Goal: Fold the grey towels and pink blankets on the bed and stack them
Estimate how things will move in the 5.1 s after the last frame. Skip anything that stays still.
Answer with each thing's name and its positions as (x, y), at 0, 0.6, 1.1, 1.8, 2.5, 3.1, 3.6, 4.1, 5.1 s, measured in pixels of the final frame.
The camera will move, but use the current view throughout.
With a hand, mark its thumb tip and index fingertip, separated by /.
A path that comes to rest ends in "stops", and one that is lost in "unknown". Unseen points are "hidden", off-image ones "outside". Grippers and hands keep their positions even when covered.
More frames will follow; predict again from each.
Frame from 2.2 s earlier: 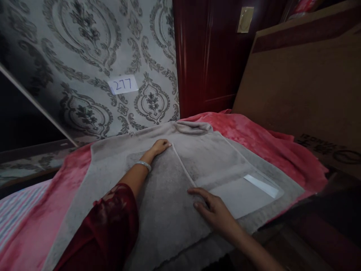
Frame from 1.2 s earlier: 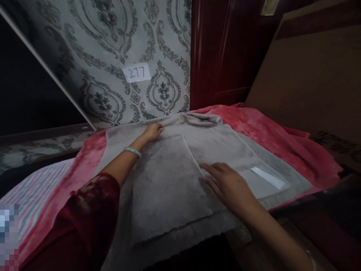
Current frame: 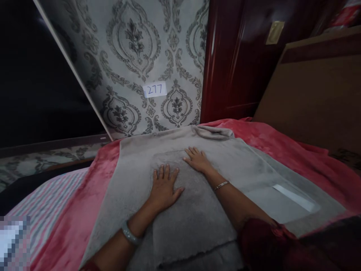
small grey towel with white label: (212, 192) (212, 192) (212, 192) (212, 192) (216, 184) (201, 203) (196, 193) (194, 191) (190, 194)
left hand: (181, 189)/(177, 171) (174, 156)/(177, 151) (177, 162)/(179, 154) (212, 170)/(207, 158) (211, 170)/(206, 159) (190, 144)/(197, 148) (183, 152)/(182, 150) (168, 152)/(166, 154) unknown
right hand: (183, 159)/(185, 150) (173, 174)/(169, 163) outside/(200, 250) (274, 169)/(272, 168) (276, 170)/(271, 165) (220, 179)/(207, 166) (222, 230)/(208, 221) (181, 236)/(176, 238) (172, 238)/(167, 239)

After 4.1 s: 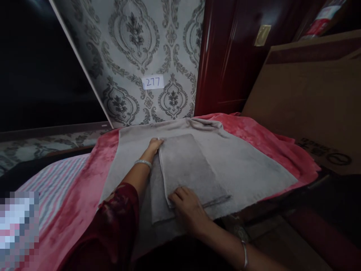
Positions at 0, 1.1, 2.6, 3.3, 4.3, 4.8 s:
right hand: (174, 201)/(170, 203) (167, 202)/(163, 202) (181, 171)/(175, 159) (156, 158)/(151, 152) (176, 185)/(168, 170) (186, 231)/(168, 210)

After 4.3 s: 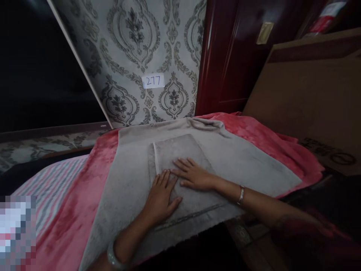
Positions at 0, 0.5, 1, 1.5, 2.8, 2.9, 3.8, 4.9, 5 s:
small grey towel with white label: (182, 173) (182, 173) (182, 173) (185, 176) (171, 192) (174, 192) (176, 190) (174, 184) (174, 184)
left hand: (178, 197)/(177, 179) (180, 175)/(180, 161) (171, 151)/(170, 144) (173, 143)/(168, 142) (126, 181)/(134, 178) (125, 196)/(137, 189) (139, 183)/(124, 169) (139, 162)/(133, 159) (139, 163)/(133, 159)
right hand: (179, 186)/(170, 170) (191, 235)/(172, 213) (212, 175)/(210, 166) (210, 177)/(209, 163) (215, 196)/(203, 193) (216, 203)/(202, 198) (202, 160)/(203, 154) (152, 166)/(154, 152) (149, 167)/(152, 155)

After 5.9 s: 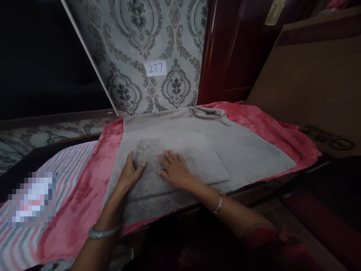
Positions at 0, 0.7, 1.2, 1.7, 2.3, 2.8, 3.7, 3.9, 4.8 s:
small grey towel with white label: (176, 160) (176, 160) (176, 160) (176, 160) (176, 160) (176, 160) (176, 160) (176, 160) (168, 163)
left hand: (145, 162)/(132, 151) (144, 170)/(130, 157) (144, 173)/(133, 159) (140, 149)/(131, 144) (143, 144)/(138, 139) (143, 156)/(137, 145) (139, 162)/(130, 155) (140, 161)/(130, 156) (145, 148)/(132, 141)
right hand: (158, 171)/(158, 156) (190, 165)/(189, 151) (195, 174)/(194, 161) (151, 150)/(148, 141) (197, 141)/(197, 135) (149, 178)/(148, 162) (200, 177)/(199, 160) (202, 160)/(203, 148) (161, 145)/(160, 141)

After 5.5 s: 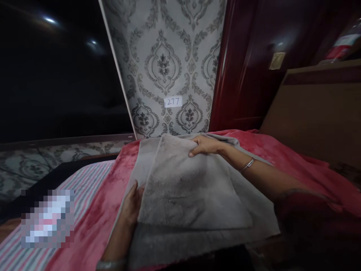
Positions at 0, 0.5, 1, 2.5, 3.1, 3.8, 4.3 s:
small grey towel with white label: (189, 187) (208, 155) (211, 191) hidden hidden hidden hidden
left hand: (142, 182)/(155, 176) (173, 184)/(182, 169) (189, 164)/(183, 161) outside outside unknown
right hand: (190, 158)/(187, 154) (221, 122)/(219, 119) (231, 159)/(225, 159) unknown

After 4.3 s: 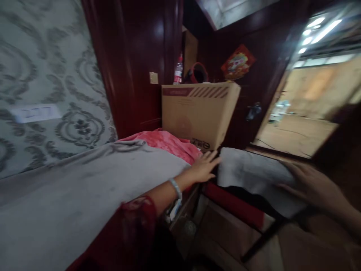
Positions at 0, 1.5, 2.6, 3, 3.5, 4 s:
large grey towel: (85, 192) (85, 192) (85, 192) (95, 185) (94, 181) (96, 181)
left hand: (214, 177)/(222, 160) outside (90, 187)/(88, 180) (94, 189)/(92, 182) stops

